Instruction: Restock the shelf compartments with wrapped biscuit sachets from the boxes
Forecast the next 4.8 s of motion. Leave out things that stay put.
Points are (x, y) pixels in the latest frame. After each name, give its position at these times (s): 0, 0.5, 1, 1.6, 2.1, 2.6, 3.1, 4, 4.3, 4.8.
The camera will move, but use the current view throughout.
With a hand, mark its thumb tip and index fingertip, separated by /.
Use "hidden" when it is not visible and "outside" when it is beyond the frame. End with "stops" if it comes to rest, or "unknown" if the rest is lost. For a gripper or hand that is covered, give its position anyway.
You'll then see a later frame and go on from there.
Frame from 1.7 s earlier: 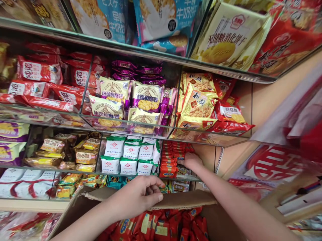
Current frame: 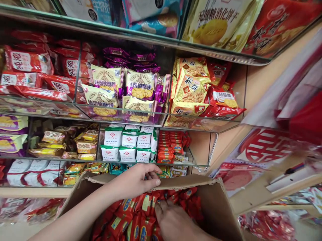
red biscuit sachet: hidden (163, 207) (169, 211) (159, 185) (159, 173) (181, 152) (179, 147) (177, 148) (177, 152) (177, 152)
left hand: (161, 181)/(164, 177) (163, 183)/(166, 178) (164, 187)/(170, 181) (160, 184)/(166, 161) (160, 176)/(157, 164) (161, 176)/(161, 173) (162, 179)/(162, 177) (161, 181)/(161, 179) (157, 170)/(159, 154) (159, 171)/(160, 165)
right hand: (162, 223)/(157, 208) (168, 211)/(166, 204) (177, 215)/(174, 210) (174, 189)/(163, 177) (166, 182)/(165, 164) (186, 152)/(181, 148) (177, 153)/(177, 141) (176, 155)/(179, 139) (172, 164)/(164, 149) (169, 177)/(156, 165)

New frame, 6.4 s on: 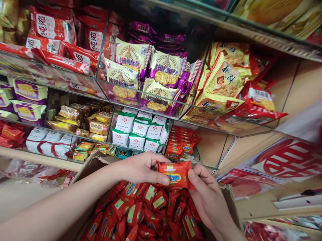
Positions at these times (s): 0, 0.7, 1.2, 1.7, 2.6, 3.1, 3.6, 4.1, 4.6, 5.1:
red biscuit sachet: (175, 175) (190, 148) (187, 149) (187, 148) (188, 154) (188, 154) hidden hidden hidden hidden
red biscuit sachet: hidden hidden hidden hidden hidden (165, 234) (170, 162) (189, 149) (186, 155) (188, 154)
left hand: (172, 184)/(176, 179) (170, 166)/(169, 162) (170, 168)/(170, 166) (170, 169)/(170, 167) (170, 170)/(170, 168) (171, 169)/(172, 170) (171, 172)/(174, 157) (169, 167)/(170, 159) (169, 170)/(171, 164) (169, 170)/(170, 166)
right hand: (190, 172)/(192, 182) (196, 153)/(191, 146) (187, 151)/(192, 141) (183, 153)/(191, 137) outside (174, 236)/(162, 217) (177, 165)/(175, 160) (196, 153)/(190, 143) (191, 152)/(188, 151) (189, 162)/(189, 166)

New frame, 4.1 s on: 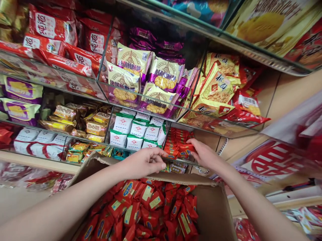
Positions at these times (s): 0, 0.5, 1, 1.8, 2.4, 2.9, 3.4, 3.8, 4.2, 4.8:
red biscuit sachet: (186, 149) (183, 155) (185, 154) (185, 154) (185, 154) hidden hidden hidden hidden hidden
red biscuit sachet: hidden hidden hidden hidden (176, 167) (183, 155) (182, 154) hidden hidden hidden
red biscuit sachet: hidden hidden hidden (178, 217) (166, 162) (167, 157) (164, 153) (168, 157) (191, 146) (183, 155)
left hand: (167, 166)/(168, 159) (167, 169)/(168, 164) (168, 169)/(168, 166) (169, 169)/(169, 166) (167, 167)/(168, 160) (166, 158)/(166, 154) (162, 159)/(154, 153) (155, 160)/(160, 164) (160, 158)/(164, 155) (161, 160)/(165, 158)
right hand: (192, 153)/(187, 144) (188, 153)/(184, 152) (186, 162)/(185, 165) (184, 223)/(170, 194) (168, 171)/(169, 158) (190, 156)/(189, 151) (190, 153)/(190, 152) (171, 154)/(171, 147) (194, 151)/(191, 143) (187, 155)/(186, 153)

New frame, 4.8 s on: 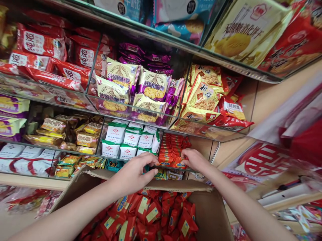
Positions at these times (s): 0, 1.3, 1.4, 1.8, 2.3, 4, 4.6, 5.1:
red biscuit sachet: hidden hidden hidden (164, 199) (160, 168) (184, 166) stops
left hand: (156, 170)/(160, 167) (159, 176)/(160, 173) (159, 177)/(161, 174) (163, 190)/(167, 181) (159, 165)/(163, 167) (161, 178)/(163, 175) stops
right hand: (183, 162)/(182, 159) (169, 239)/(164, 236) outside/(166, 238) (178, 206)/(180, 203) (173, 171)/(169, 165) unknown

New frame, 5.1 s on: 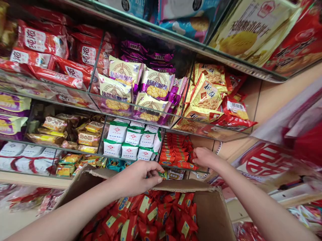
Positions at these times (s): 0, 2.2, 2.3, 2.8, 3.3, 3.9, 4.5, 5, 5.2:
red biscuit sachet: hidden (165, 230) (167, 207) (163, 170) (161, 167) (166, 178) (190, 154) (190, 157) (188, 155)
left hand: (162, 178)/(165, 175) (163, 172)/(165, 176) (160, 163)/(166, 173) (165, 179)/(167, 169) (162, 167)/(162, 154) (163, 172)/(163, 161) (163, 175)/(162, 172) stops
right hand: (194, 161)/(194, 160) (164, 229)/(162, 223) (169, 200)/(168, 199) (176, 165)/(174, 165) (166, 186)/(164, 179) (172, 172)/(171, 163) (192, 148)/(193, 146) (192, 152)/(189, 154) (191, 151)/(189, 153)

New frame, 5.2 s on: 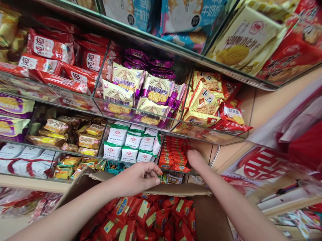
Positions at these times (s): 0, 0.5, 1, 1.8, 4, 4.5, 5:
red biscuit sachet: hidden hidden hidden (167, 176) (199, 164) (195, 157) hidden
left hand: (162, 180)/(162, 178) (163, 181)/(163, 178) (165, 182)/(164, 179) (165, 183)/(164, 184) (164, 183)/(164, 179) stops
right hand: (191, 155)/(188, 157) outside/(147, 240) outside/(152, 239) (168, 185)/(168, 173) (200, 160)/(195, 158) (195, 160)/(191, 152) unknown

